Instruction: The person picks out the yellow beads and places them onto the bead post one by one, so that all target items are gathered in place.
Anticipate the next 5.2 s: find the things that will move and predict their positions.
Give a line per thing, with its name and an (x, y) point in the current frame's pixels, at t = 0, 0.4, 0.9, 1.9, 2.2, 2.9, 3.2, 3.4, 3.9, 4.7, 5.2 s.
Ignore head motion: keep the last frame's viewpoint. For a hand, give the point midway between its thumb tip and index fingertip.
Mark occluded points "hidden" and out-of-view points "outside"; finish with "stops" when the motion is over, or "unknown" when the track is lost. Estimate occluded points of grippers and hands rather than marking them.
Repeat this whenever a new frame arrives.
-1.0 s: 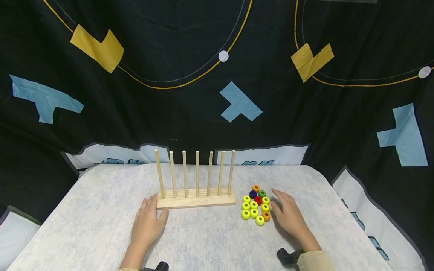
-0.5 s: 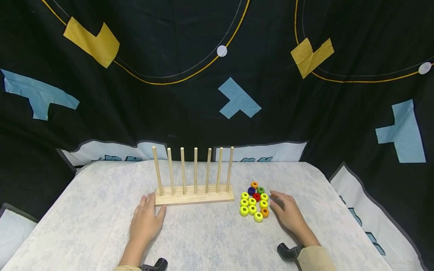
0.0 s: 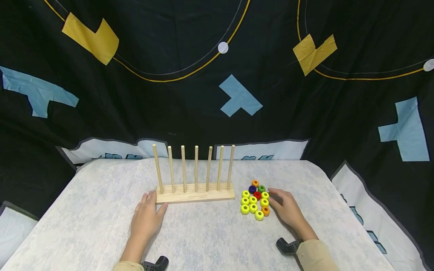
yellow bead: (265, 195) (265, 195) (265, 195) (266, 195) (267, 195) (264, 191) (254, 191) (246, 191) (219, 191) (199, 170) (192, 147)
right hand: (262, 193) (260, 194) (260, 193) (260, 194) (260, 194) (257, 190) (248, 190) (240, 190) (213, 190) (194, 171) (187, 147)

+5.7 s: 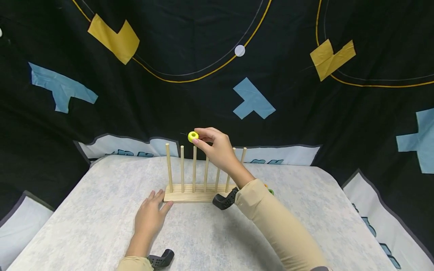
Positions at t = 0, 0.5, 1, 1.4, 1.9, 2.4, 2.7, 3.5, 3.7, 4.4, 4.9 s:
yellow bead: (193, 136) (181, 137) (170, 139) (168, 140) (168, 145) (172, 190) stops
right hand: (188, 137) (177, 137) (166, 140) (164, 141) (164, 146) (166, 147) (167, 145) (177, 159) (179, 167) (184, 187) (200, 195)

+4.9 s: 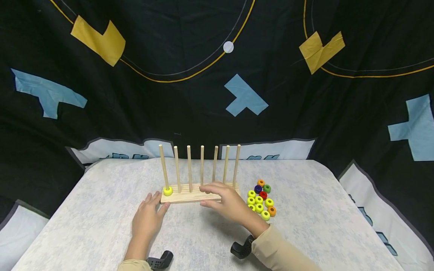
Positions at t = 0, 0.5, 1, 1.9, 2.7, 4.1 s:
right hand: (195, 195) (238, 186) (267, 188) (263, 197) stops

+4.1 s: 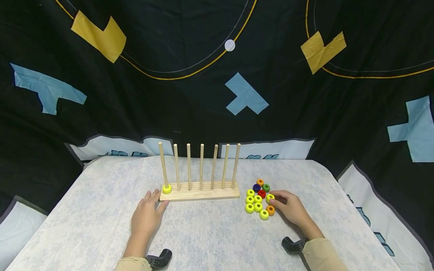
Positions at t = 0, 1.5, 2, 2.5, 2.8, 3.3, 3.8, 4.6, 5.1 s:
yellow bead: (270, 198) (226, 195) (209, 188) (204, 172) (203, 160) (198, 144) (182, 136) (162, 139) (160, 143)
right hand: (263, 195) (220, 193) (203, 186) (199, 171) (198, 158) (193, 144) (177, 135) (158, 139) (156, 142)

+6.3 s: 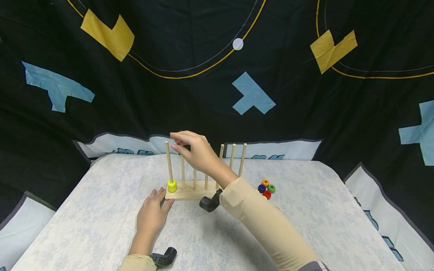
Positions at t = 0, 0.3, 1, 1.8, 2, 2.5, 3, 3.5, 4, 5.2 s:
right hand: (167, 142) (175, 150) (196, 175) (227, 188) (235, 189) (257, 193) (261, 204) (262, 209) (262, 211) (260, 214)

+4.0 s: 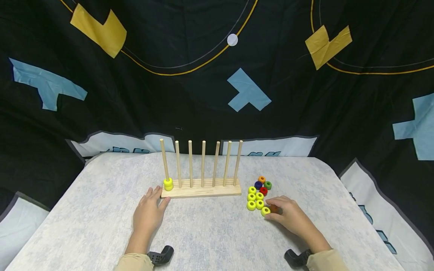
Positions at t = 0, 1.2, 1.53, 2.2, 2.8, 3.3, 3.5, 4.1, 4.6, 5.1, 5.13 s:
yellow bead: (265, 212) (265, 211) (266, 210) (251, 203) (232, 196) (214, 185) (208, 179) (198, 158) (194, 140) (189, 135) (188, 135)
right hand: (258, 208) (256, 211) (257, 210) (243, 203) (224, 196) (207, 185) (201, 179) (191, 157) (188, 140) (182, 134) (181, 133)

